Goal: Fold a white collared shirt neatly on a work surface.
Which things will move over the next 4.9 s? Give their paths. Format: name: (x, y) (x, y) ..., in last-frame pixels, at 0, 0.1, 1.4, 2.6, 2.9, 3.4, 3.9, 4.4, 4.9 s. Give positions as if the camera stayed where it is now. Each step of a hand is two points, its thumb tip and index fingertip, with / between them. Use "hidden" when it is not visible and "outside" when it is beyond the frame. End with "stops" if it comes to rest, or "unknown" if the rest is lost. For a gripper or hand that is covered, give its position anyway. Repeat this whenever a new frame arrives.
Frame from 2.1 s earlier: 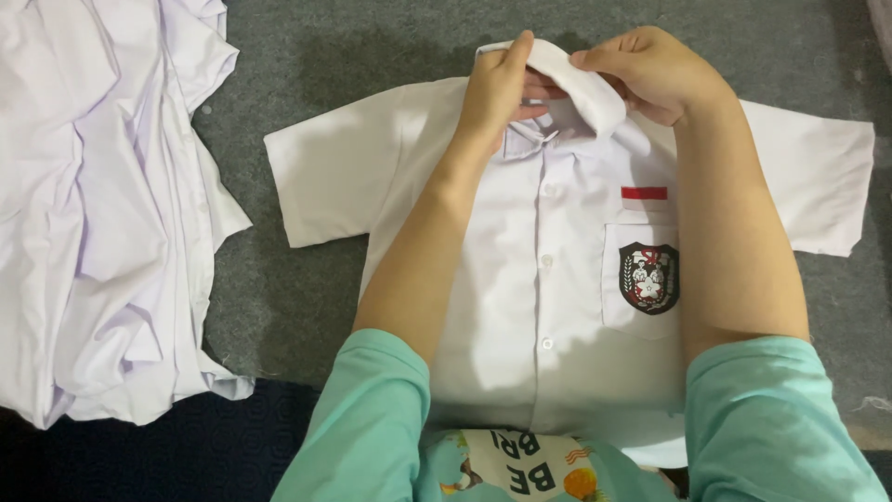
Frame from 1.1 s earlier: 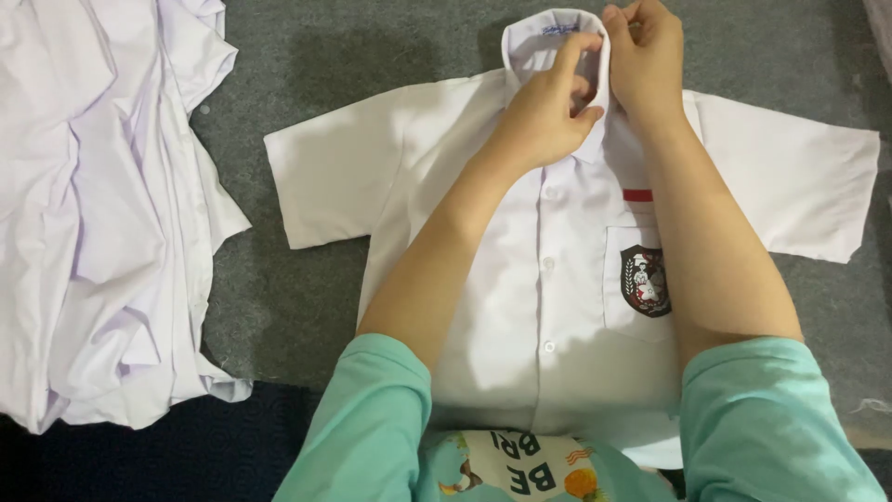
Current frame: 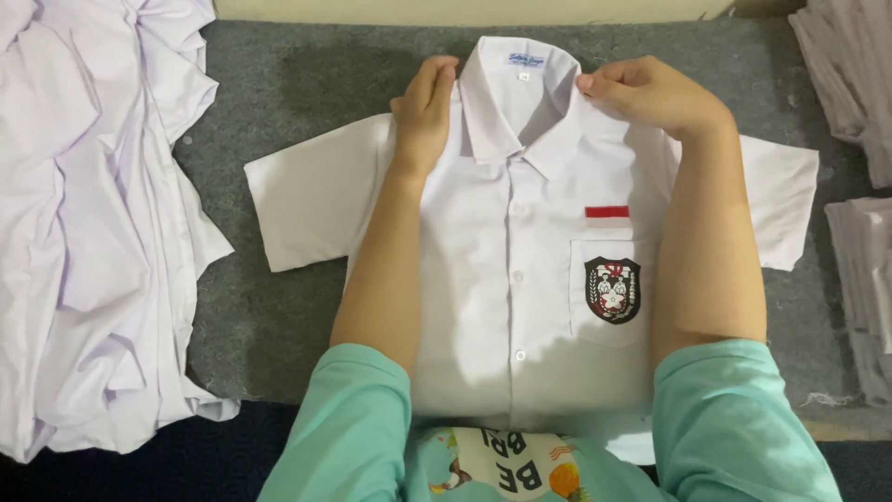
left hand: (449, 72)/(461, 74) (452, 90)/(456, 110) (504, 115)/(483, 65) (497, 107)/(492, 79) (522, 135)/(491, 89) (520, 131)/(491, 85) (498, 78)/(486, 75) (483, 87)/(487, 81) (495, 84)/(490, 82)
right hand: (582, 82)/(594, 109) (598, 95)/(587, 102) (591, 92)/(596, 103) (549, 112)/(557, 78) (539, 128)/(554, 84) (534, 126)/(554, 81) (555, 73)/(562, 81) (571, 79)/(565, 78) (560, 78)/(556, 84)

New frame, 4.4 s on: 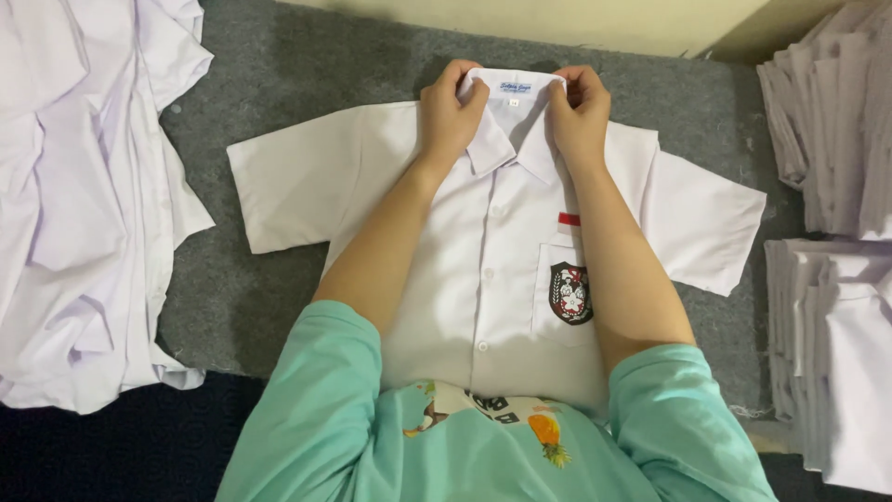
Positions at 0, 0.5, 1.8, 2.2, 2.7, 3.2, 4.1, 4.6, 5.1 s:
left hand: (477, 82)/(481, 77) (489, 81)/(484, 78) (463, 67)/(445, 92) (466, 66)/(457, 91) (468, 66)/(484, 72) (468, 63)/(486, 67) (470, 74)/(477, 73) (466, 85)/(457, 83) (460, 87)/(443, 62)
right hand: (559, 85)/(554, 84) (549, 83)/(546, 88) (503, 106)/(492, 100) (504, 86)/(501, 57) (481, 66)/(495, 73) (478, 65)/(491, 66) (479, 56)/(477, 60) (473, 63)/(479, 67) (476, 52)/(484, 58)

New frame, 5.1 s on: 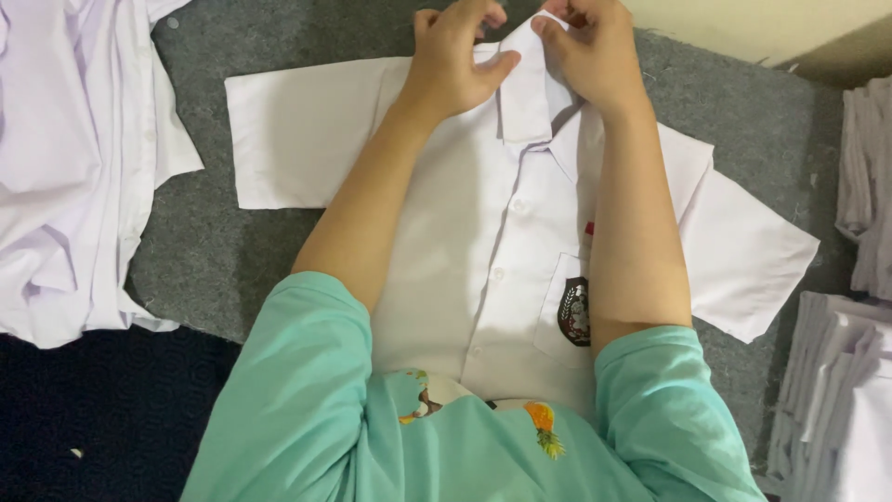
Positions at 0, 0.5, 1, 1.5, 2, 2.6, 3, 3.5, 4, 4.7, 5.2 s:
left hand: (514, 60)/(501, 26) (507, 64)/(521, 22) (569, 128)/(586, 119) (568, 124)/(585, 111) (559, 127)/(583, 111) (573, 124)/(547, 132) (559, 129)/(540, 132) (538, 151)/(541, 137) (525, 134)/(541, 137) (541, 127)/(530, 142) (539, 120)/(532, 127)
right hand: (541, 21)/(550, 30) (623, 94)/(614, 77) (605, 88)/(598, 81) (609, 73)/(602, 80) (605, 65)/(602, 76) stops

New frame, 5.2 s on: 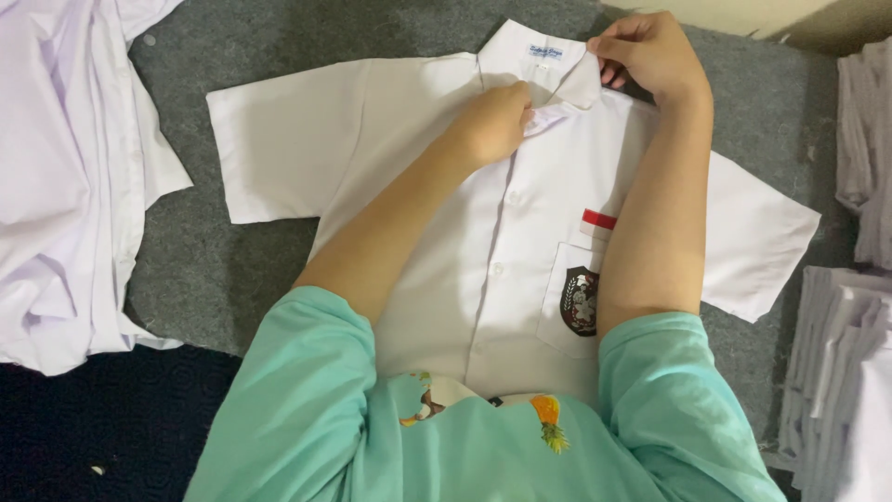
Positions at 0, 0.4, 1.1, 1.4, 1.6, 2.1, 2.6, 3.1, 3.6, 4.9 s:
left hand: (528, 111)/(522, 118) (527, 110)/(517, 122) (526, 110)/(518, 125) (550, 105)/(521, 134) (553, 127)/(531, 128) (546, 123)/(525, 131) (548, 120)/(530, 123) (540, 116)/(535, 128) (544, 114)/(533, 124) (536, 110)/(531, 124)
right hand: (587, 46)/(592, 59) (608, 28)/(612, 37) outside/(596, 19) (652, 66)/(648, 80) (749, 155)/(763, 144) (830, 215)/(847, 209) (826, 210)/(840, 205) (817, 192)/(818, 194) (818, 194)/(824, 190) (534, 177)/(548, 127)

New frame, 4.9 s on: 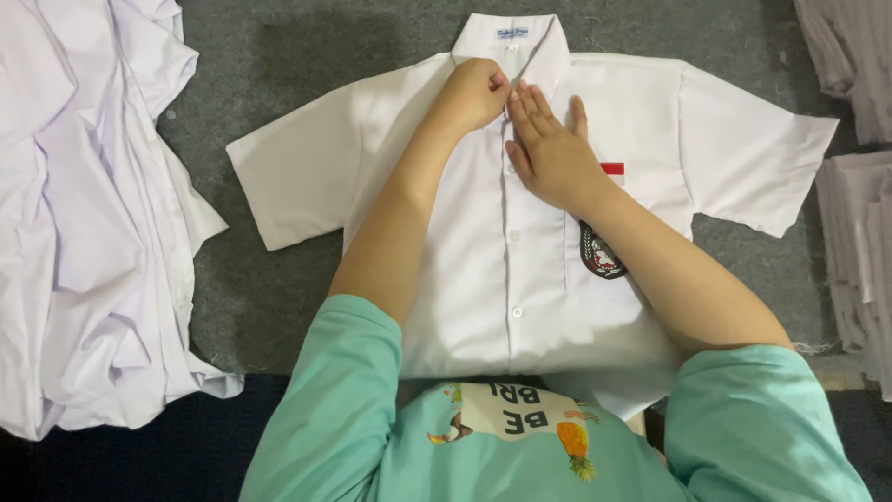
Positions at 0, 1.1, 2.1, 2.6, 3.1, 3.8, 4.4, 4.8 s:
left hand: (501, 88)/(499, 102) (528, 90)/(545, 61) (520, 96)/(537, 46) (532, 103)/(541, 58) (544, 102)/(541, 54) stops
right hand: (511, 144)/(512, 96) (561, 112)/(536, 79) (580, 106)/(563, 69) (562, 110)/(550, 66) (553, 98)/(552, 50) (553, 75)/(553, 29) (554, 65)/(537, 40) (551, 60)/(553, 20)

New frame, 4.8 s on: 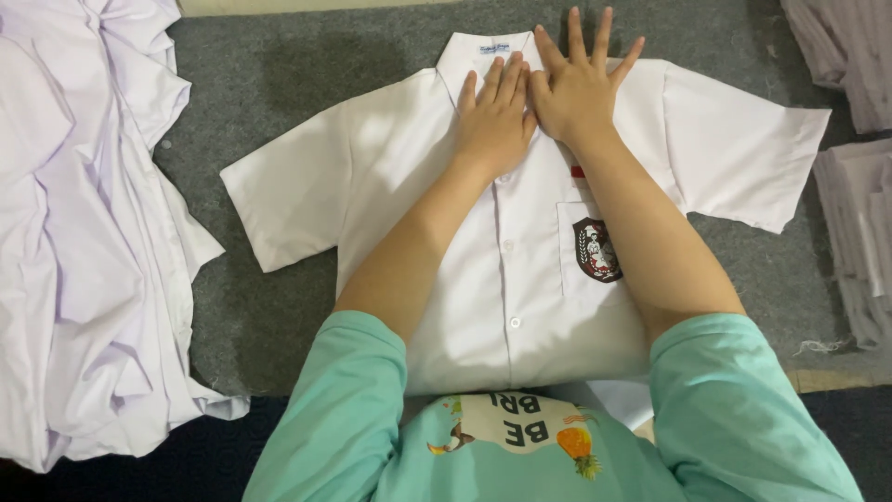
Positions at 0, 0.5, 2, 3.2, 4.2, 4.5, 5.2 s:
left hand: (536, 110)/(524, 65) (543, 108)/(526, 61) (454, 46)/(457, 42) (462, 20)/(466, 18) (487, 25)/(467, 24) (479, 23)/(474, 17) (483, 64)/(470, 51)
right hand: (536, 67)/(537, 28) (566, 66)/(544, 20) (550, 47)/(565, 22) (555, 11)/(557, 11) (534, 23)/(542, 14) (540, 18)/(543, 21) (486, 47)/(492, 52)

